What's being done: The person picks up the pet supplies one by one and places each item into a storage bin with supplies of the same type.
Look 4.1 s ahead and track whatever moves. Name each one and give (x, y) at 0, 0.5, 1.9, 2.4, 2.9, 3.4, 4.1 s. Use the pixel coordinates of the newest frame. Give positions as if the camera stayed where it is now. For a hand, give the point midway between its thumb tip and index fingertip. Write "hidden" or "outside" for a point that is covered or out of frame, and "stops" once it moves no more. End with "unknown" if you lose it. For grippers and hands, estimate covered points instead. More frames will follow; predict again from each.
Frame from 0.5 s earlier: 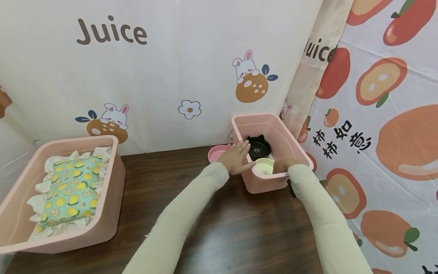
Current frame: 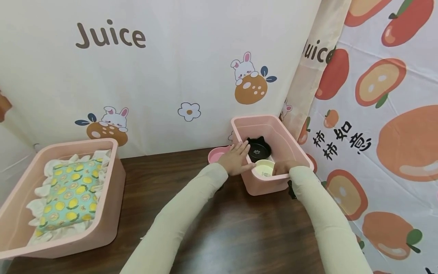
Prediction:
pink cat-ear pet bowl: (218, 155) (218, 155) (221, 161) (223, 171) (228, 189) (240, 205) (254, 217)
left hand: (252, 154) (223, 147) (182, 156) (183, 154) unknown

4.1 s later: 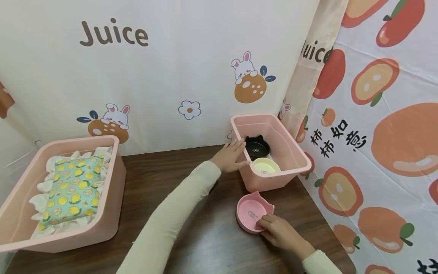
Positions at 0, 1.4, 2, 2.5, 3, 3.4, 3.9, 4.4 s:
pink cat-ear pet bowl: (253, 212) (261, 211) (297, 195) (297, 153) (275, 147) (266, 154) (265, 160) (264, 161)
right hand: (260, 234) (267, 234) (304, 222) (301, 178) (279, 164) (275, 167) (273, 170) (271, 173)

